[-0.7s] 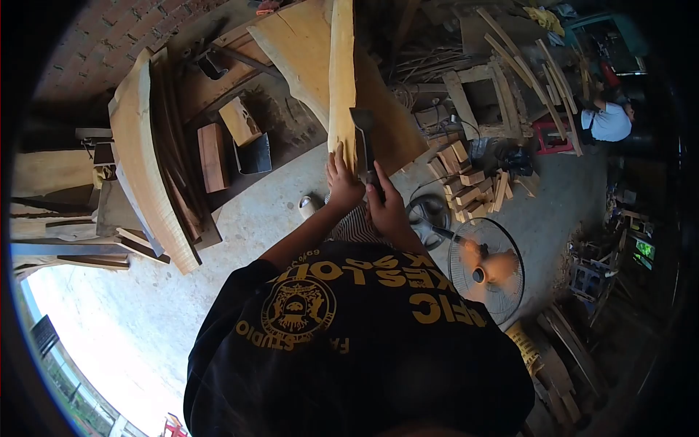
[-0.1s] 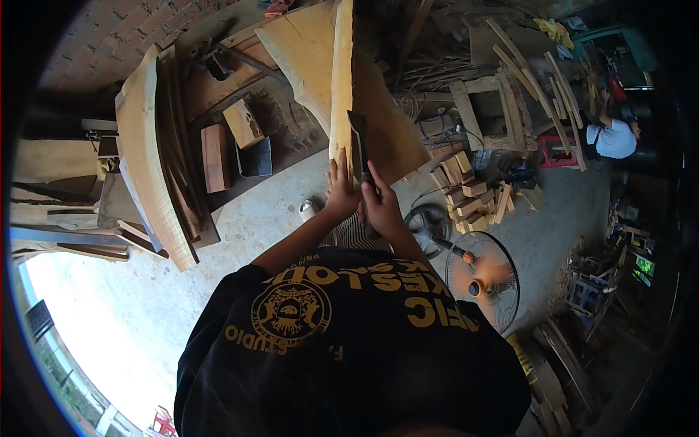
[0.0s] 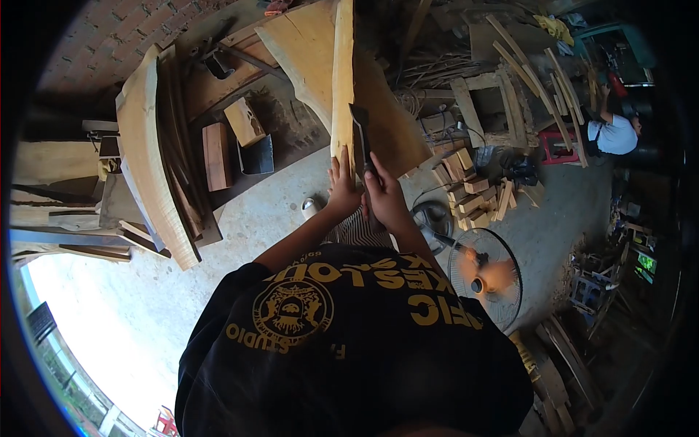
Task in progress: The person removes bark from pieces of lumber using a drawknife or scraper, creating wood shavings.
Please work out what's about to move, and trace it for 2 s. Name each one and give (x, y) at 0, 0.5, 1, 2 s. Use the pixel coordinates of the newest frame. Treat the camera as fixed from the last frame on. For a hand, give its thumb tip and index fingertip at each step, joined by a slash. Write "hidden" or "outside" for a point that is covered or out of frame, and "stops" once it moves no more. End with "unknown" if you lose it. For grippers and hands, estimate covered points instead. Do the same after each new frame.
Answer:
long pale wooden plank: (342, 83) (338, 87) (339, 91) (349, 111)
dark metal scraper chisel: (365, 147) (356, 153) (371, 122) (402, 186)
right hand: (364, 179)/(367, 157) (357, 181)/(358, 164) (369, 140)/(373, 124) (391, 209)/(400, 197)

